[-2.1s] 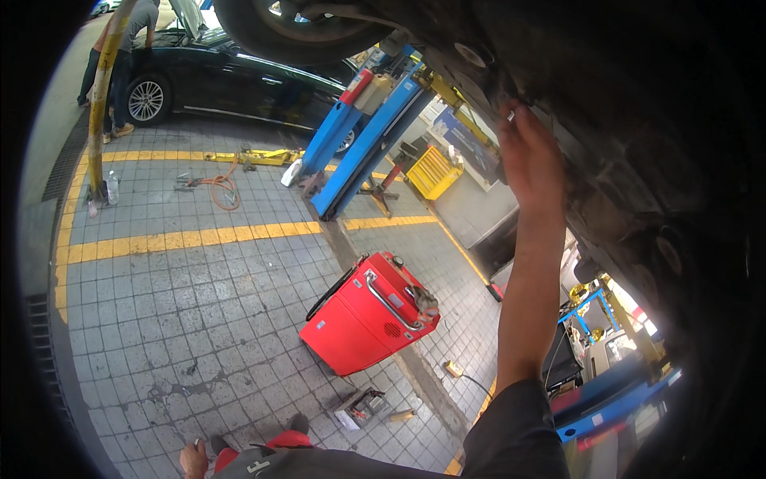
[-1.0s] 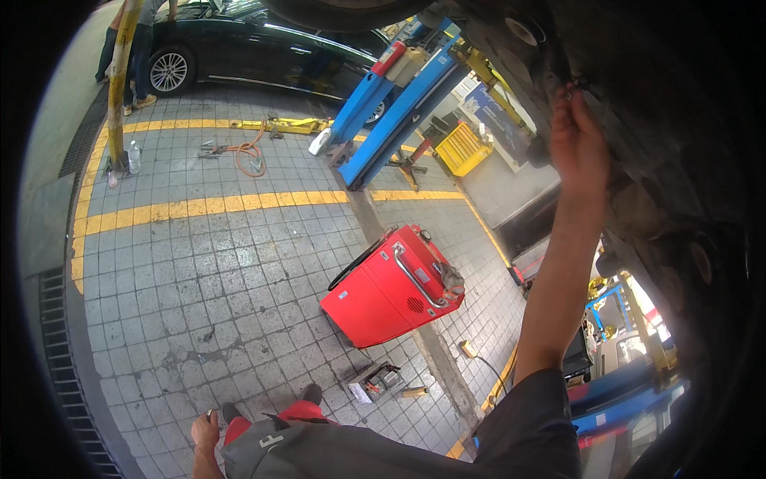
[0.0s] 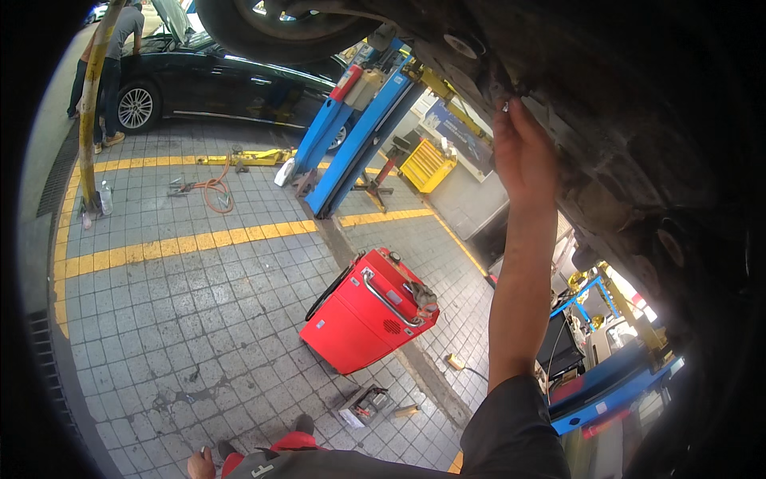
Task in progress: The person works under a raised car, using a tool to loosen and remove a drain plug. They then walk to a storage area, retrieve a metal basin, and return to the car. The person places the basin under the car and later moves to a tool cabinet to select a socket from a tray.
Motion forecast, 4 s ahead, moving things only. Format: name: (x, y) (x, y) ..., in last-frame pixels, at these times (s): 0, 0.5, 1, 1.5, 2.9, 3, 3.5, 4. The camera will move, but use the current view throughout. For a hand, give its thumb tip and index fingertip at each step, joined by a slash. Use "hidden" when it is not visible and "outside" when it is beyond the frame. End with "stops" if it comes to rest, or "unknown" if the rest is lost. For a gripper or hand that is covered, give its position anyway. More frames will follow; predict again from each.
small metal drain plug: (506, 107) (506, 108) (421, 198) (397, 284) hidden hidden hidden hidden
small silver socket: (203, 451) (205, 453) (206, 456) (253, 422) hidden hidden hidden hidden
left hand: (206, 449)/(204, 460) (208, 450)/(205, 461) (209, 455)/(207, 465) (259, 427)/(251, 431) (342, 364)/(341, 353) (317, 396)/(313, 387) (288, 451)/(281, 450) (283, 461)/(277, 462)
right hand: (518, 105)/(511, 98) (518, 109)/(512, 101) (431, 196)/(427, 186) (404, 278)/(400, 276) (395, 267)/(399, 267) (390, 269)/(393, 268) (384, 270)/(393, 264) (378, 357)/(371, 353)

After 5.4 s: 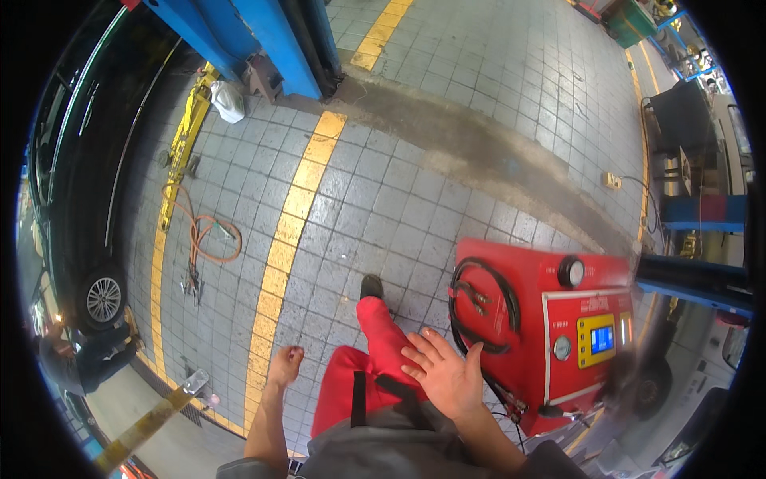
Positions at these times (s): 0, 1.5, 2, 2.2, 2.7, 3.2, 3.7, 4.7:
left hand: (301, 352)/(298, 351) (365, 44)/(362, 51) outside outside outside outside outside outside
right hand: (485, 344)/(425, 332) outside outside outside outside outside outside outside

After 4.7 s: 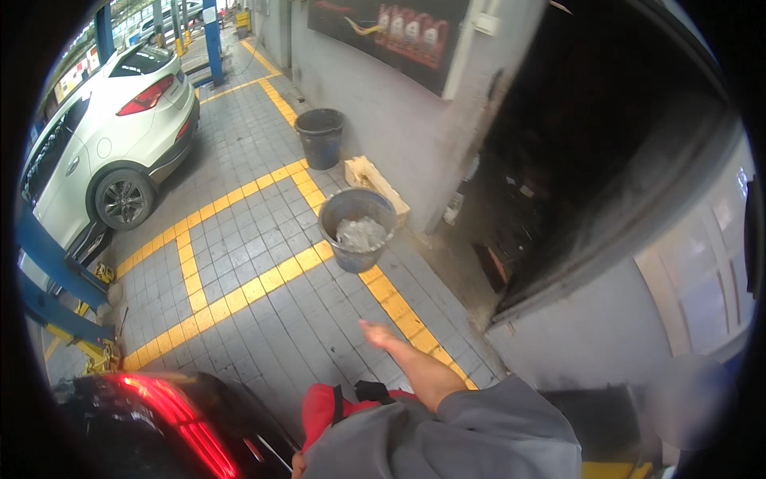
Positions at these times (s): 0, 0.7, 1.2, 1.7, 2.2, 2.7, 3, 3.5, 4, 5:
left hand: (309, 451)/(308, 453) (191, 218)/(195, 222) (228, 221)/(232, 223) (207, 113)/(207, 117) (211, 114)/(210, 116) (210, 91)/(210, 93) (208, 78)/(208, 80) (214, 77)/(214, 80) (222, 61)/(222, 63) (230, 57)/(230, 59)
right hand: (360, 325)/(365, 326) (353, 216)/(353, 229) (251, 100)/(253, 108) (295, 114)/(294, 122) (246, 73)/(247, 78) (255, 73)/(257, 78) (265, 72)/(265, 76) (251, 50)/(252, 52) (257, 55)/(258, 57) (240, 34)/(240, 37)

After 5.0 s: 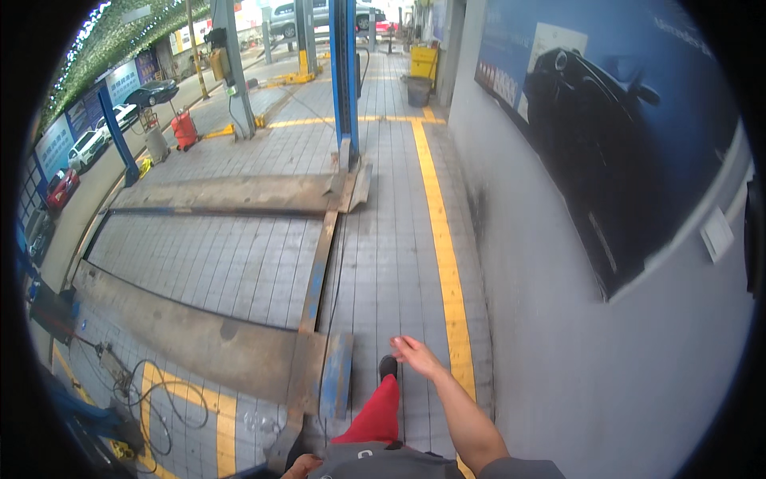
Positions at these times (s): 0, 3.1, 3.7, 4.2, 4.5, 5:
left hand: (322, 461)/(321, 462) (412, 33)/(413, 35) (408, 88)/(408, 90) (442, 79)/(442, 80) (453, 81)/(453, 83) (464, 78)/(463, 78)
right hand: (401, 339)/(396, 342) (448, 106)/(446, 108) (449, 85)/(449, 89) (466, 91)/(463, 93) (485, 105)/(484, 106) (492, 123)/(490, 127)

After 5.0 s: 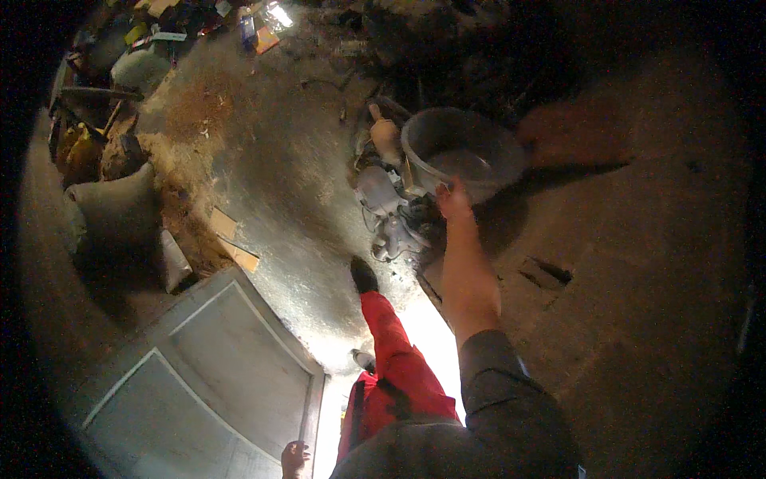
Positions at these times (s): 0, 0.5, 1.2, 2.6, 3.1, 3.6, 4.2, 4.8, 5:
grey round basin: (462, 153) (430, 187) (393, 349) (614, 366) (669, 276) (689, 212) (694, 157) (695, 113) (695, 106)
left hand: (300, 441)/(300, 442) (271, 405)/(272, 404) (261, 319)/(259, 310) (596, 334)/(591, 326) (589, 267)/(580, 264) (632, 183)/(624, 179) (644, 139)/(640, 138) (660, 81)/(656, 79) (676, 73)/(673, 71)
right hand: (449, 178)/(449, 181) (426, 242)/(437, 227) (412, 372)/(407, 367) (591, 387)/(591, 385) (657, 299)/(654, 297) (685, 236)/(684, 234) (694, 176)/(692, 174) (697, 131)/(696, 130) (696, 122)/(695, 121)

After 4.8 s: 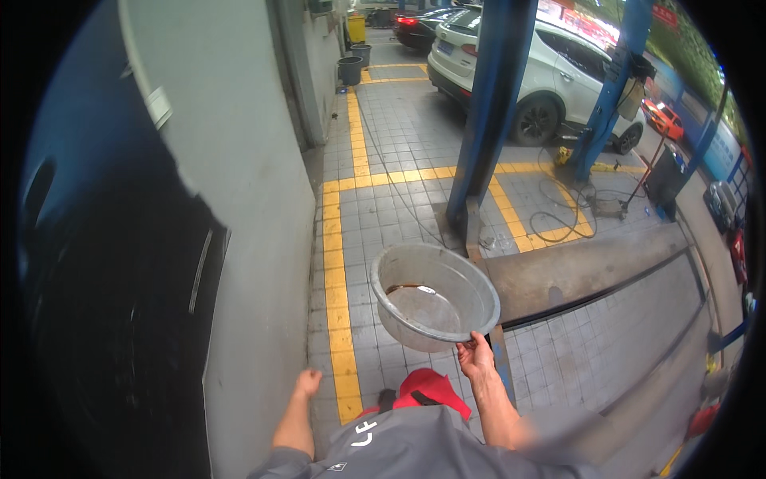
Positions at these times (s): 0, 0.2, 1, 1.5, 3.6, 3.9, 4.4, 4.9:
grey round basin: (433, 296) (429, 241) (364, 133) (321, 111) (178, 159) (170, 162) (171, 172) (176, 174)
left hand: (319, 373)/(315, 375) (326, 268)/(324, 271) (322, 249)/(321, 256) (303, 147)/(301, 152) (225, 184)/(223, 183) (167, 206)/(168, 203) (166, 209)/(168, 210) (154, 200)/(155, 202)
right hand: (475, 332)/(468, 337) (464, 276)/(459, 281) (387, 143)/(384, 146) (339, 114)/(337, 119) (190, 147)/(190, 150) (180, 151)/(180, 154) (177, 164)/(178, 166) (180, 167)/(181, 171)

